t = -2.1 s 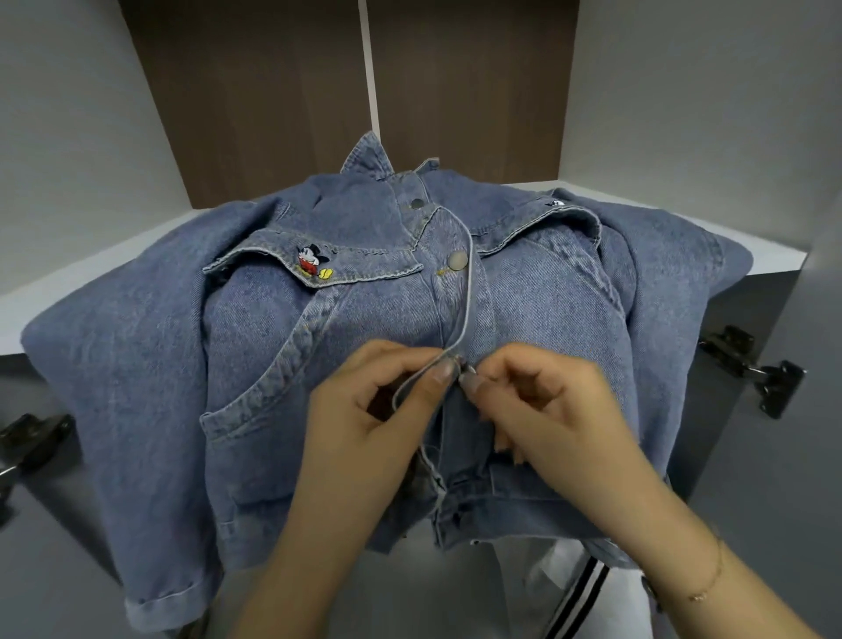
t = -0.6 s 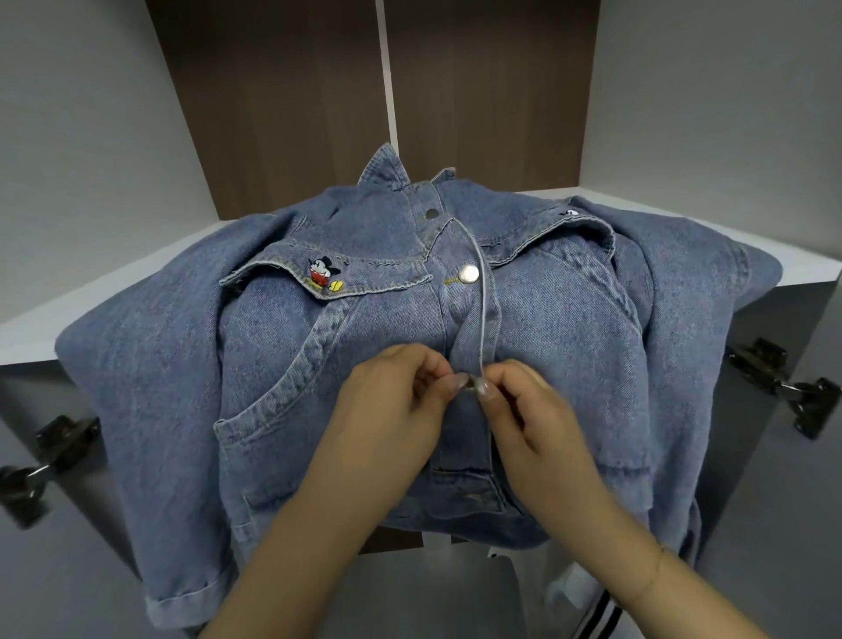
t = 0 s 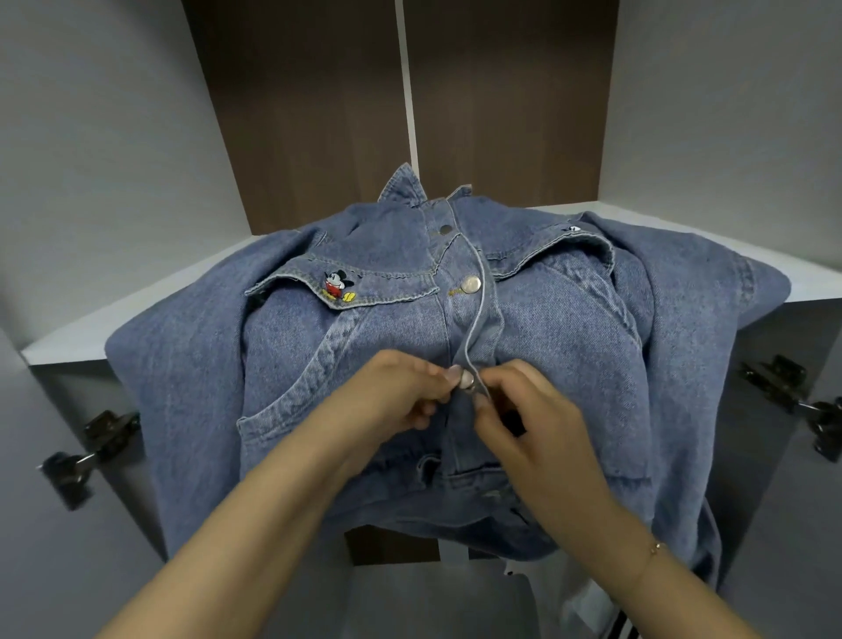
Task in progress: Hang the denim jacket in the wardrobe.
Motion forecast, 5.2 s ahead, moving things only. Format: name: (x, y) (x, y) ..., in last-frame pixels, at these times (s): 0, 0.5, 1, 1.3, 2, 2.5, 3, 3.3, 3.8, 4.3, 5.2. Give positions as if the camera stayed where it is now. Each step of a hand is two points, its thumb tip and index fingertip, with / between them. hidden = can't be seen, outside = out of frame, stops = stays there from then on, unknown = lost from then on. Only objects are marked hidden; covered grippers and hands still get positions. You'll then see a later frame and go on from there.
blue denim jacket: (441, 375) (441, 375) (450, 355) (441, 371) (467, 433) outside outside outside outside (521, 476) (505, 566)
pink plastic hanger: hidden hidden (429, 180) (450, 182) (467, 214) (449, 452) (376, 637) outside (470, 486) (530, 364) (516, 418)
left hand: (458, 374)/(456, 392) (428, 217)/(422, 228) (374, 256)/(342, 238) (369, 259)/(339, 276) (314, 256)/(301, 288) (316, 490)/(309, 493) (339, 575)/(337, 582) (380, 584)/(380, 588) (385, 518)/(398, 497) (453, 456)/(472, 440) outside/(495, 582)
right hand: (473, 392)/(466, 399) (504, 266)/(500, 267) (504, 248)/(504, 250) (516, 275)/(558, 279) (584, 255)/(577, 223) (612, 444)/(607, 438) outside/(622, 627) outside (517, 489)/(527, 526) (551, 392)/(553, 417) outside

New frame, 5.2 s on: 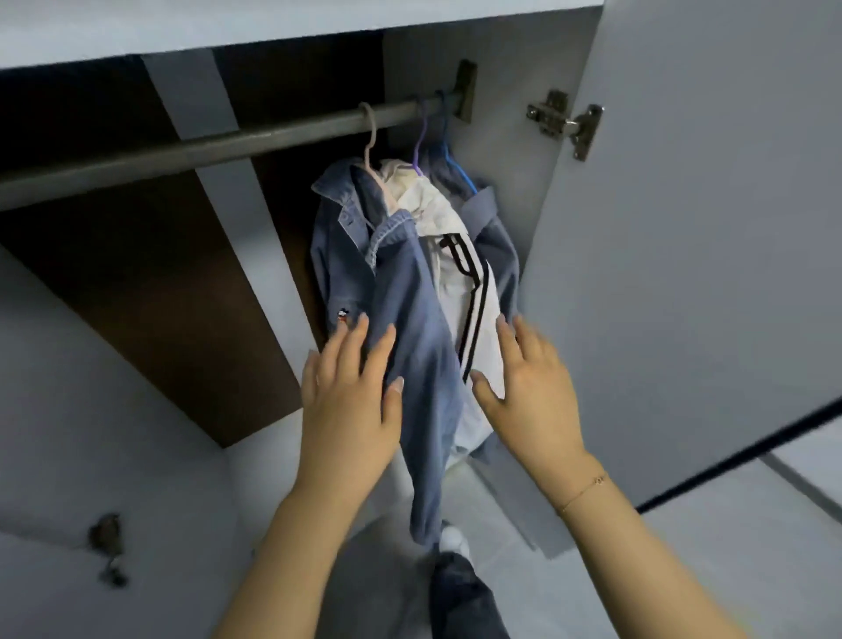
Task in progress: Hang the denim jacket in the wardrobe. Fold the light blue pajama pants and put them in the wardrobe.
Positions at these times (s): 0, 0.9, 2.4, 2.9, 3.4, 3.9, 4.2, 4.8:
left hand: (396, 379)/(387, 326) outside outside outside outside outside unknown
right hand: (474, 373)/(501, 322) outside outside outside outside unknown

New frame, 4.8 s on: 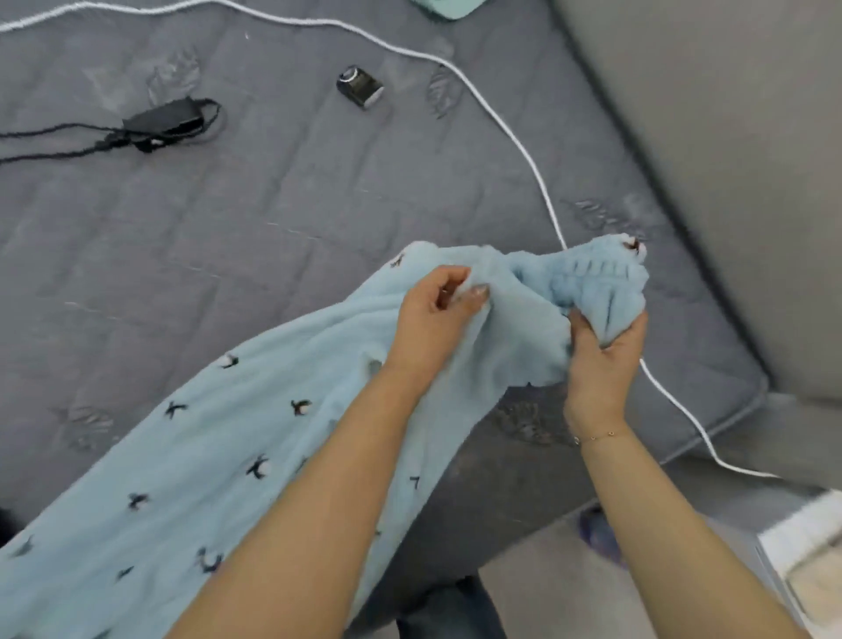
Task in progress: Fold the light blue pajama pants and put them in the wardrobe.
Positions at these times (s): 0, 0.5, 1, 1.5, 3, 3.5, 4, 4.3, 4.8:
light blue pajama pants: (316, 422) (420, 415) (418, 398) (413, 366) (401, 362) (360, 333) (373, 327) (348, 335) (377, 338)
left hand: (480, 289)/(477, 288) (460, 291)/(456, 282) (413, 281)/(407, 290) (390, 255)/(381, 269) (105, 484)/(90, 499) outside (18, 456)/(30, 460) outside (9, 429)/(15, 419)
right hand: (575, 309)/(613, 285) (630, 330)/(676, 309) (548, 226)/(546, 228) (516, 237)/(531, 244) (215, 482)/(240, 480) (174, 510)/(184, 493) (232, 367)/(238, 400) (224, 392)/(214, 391) (275, 357)/(304, 356)

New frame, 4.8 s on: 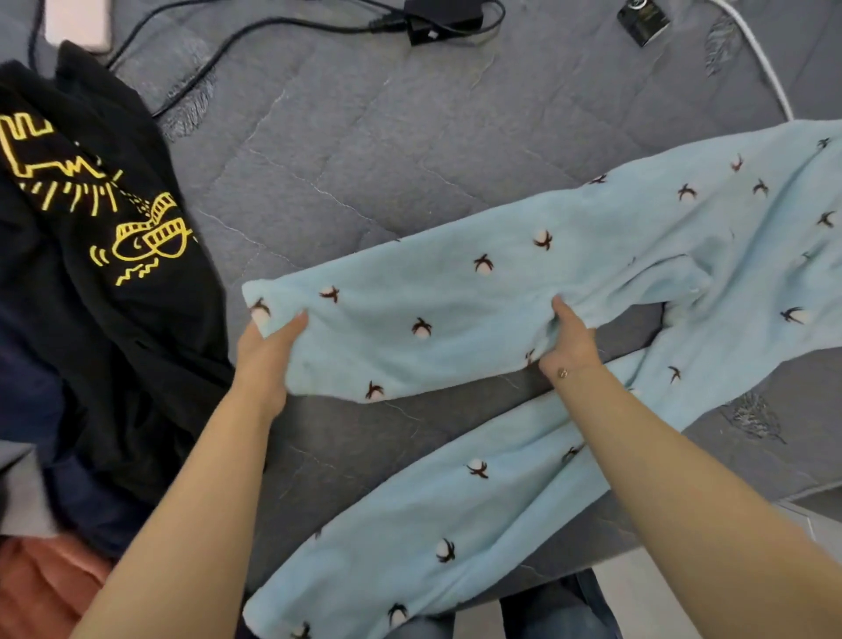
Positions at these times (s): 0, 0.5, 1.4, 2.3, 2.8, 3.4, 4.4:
light blue pajama pants: (605, 296) (577, 267) (543, 277) (551, 279) (551, 279) (557, 277) (546, 248)
left hand: (308, 309)/(297, 301) (213, 254)/(182, 237) (678, 227)/(660, 195) (745, 211)/(711, 173) (765, 369)/(769, 367) (734, 368)/(719, 358) (786, 126)/(805, 146)
right hand: (548, 293)/(553, 299) (480, 291)/(482, 289) (754, 261)/(744, 246) (805, 170)/(821, 129) outside outside outside

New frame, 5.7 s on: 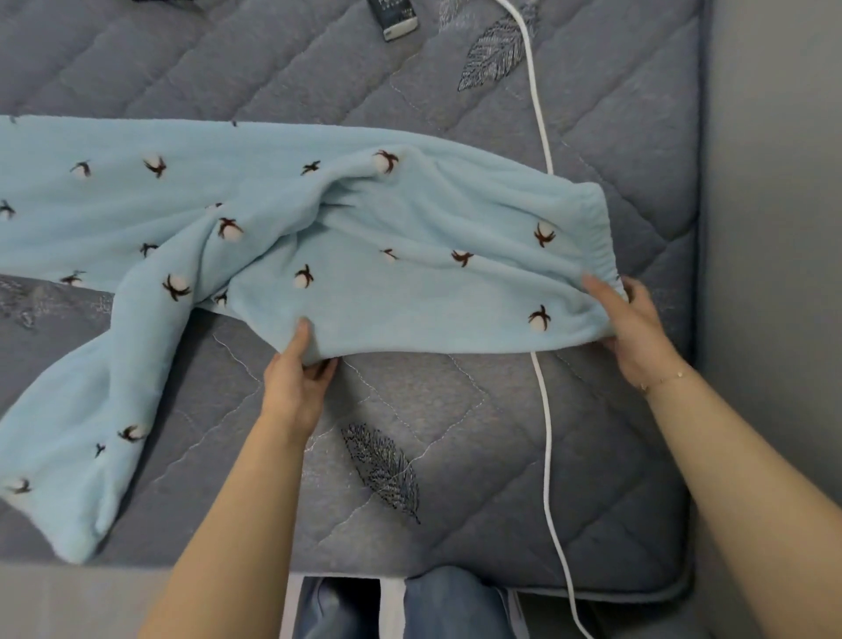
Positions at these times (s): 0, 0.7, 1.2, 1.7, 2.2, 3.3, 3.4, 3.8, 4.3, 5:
light blue pajama pants: (303, 250) (328, 303) (314, 286) (232, 261) (230, 252) (212, 251) (215, 254) (171, 249) (149, 249) (147, 294)
left hand: (311, 323)/(309, 319) (376, 401)/(365, 400) (62, 468)/(98, 451) outside outside outside outside outside outside (29, 357)/(59, 359)
right hand: (582, 275)/(596, 274) (617, 315)/(662, 253) (217, 374)/(251, 352) (150, 259)/(191, 268) (181, 325)/(172, 278) (105, 304)/(111, 304) (124, 296)/(130, 303) (118, 283)/(115, 294) (138, 284)/(159, 286) (127, 403)/(140, 392)

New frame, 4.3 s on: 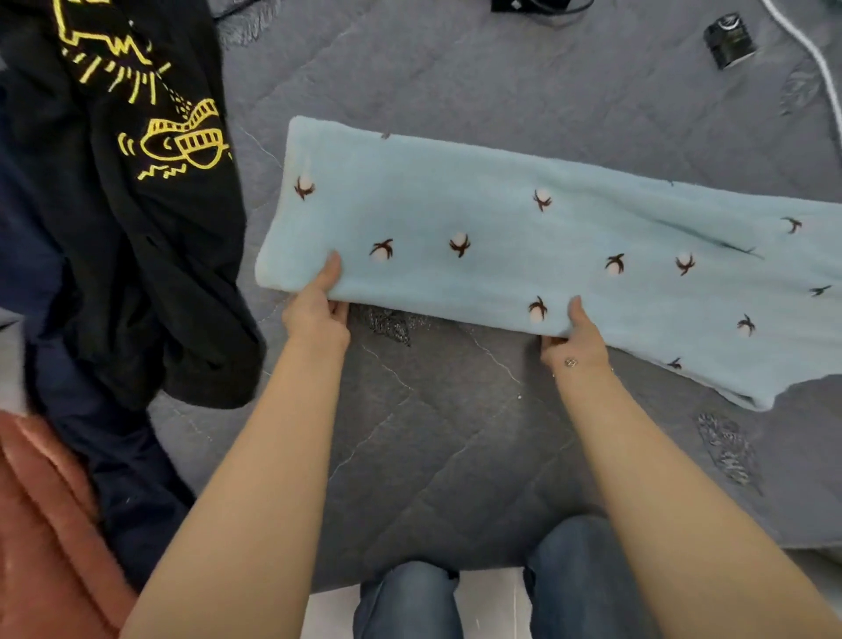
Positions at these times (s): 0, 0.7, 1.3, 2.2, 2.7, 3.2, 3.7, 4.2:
light blue pajama pants: (579, 257) (607, 300) (628, 308) (669, 299) (690, 298) (726, 295) (823, 276) (581, 286)
left hand: (346, 257)/(331, 259) (490, 367)/(477, 369) (693, 231)/(660, 220) (687, 190)/(680, 187) (735, 377)/(725, 390) (769, 343)/(752, 359) (701, 279)/(712, 287) (700, 286)/(665, 280)
right hand: (572, 291)/(566, 292) (593, 405)/(593, 394) (794, 240)/(795, 220) outside outside outside outside (773, 329)/(750, 291)

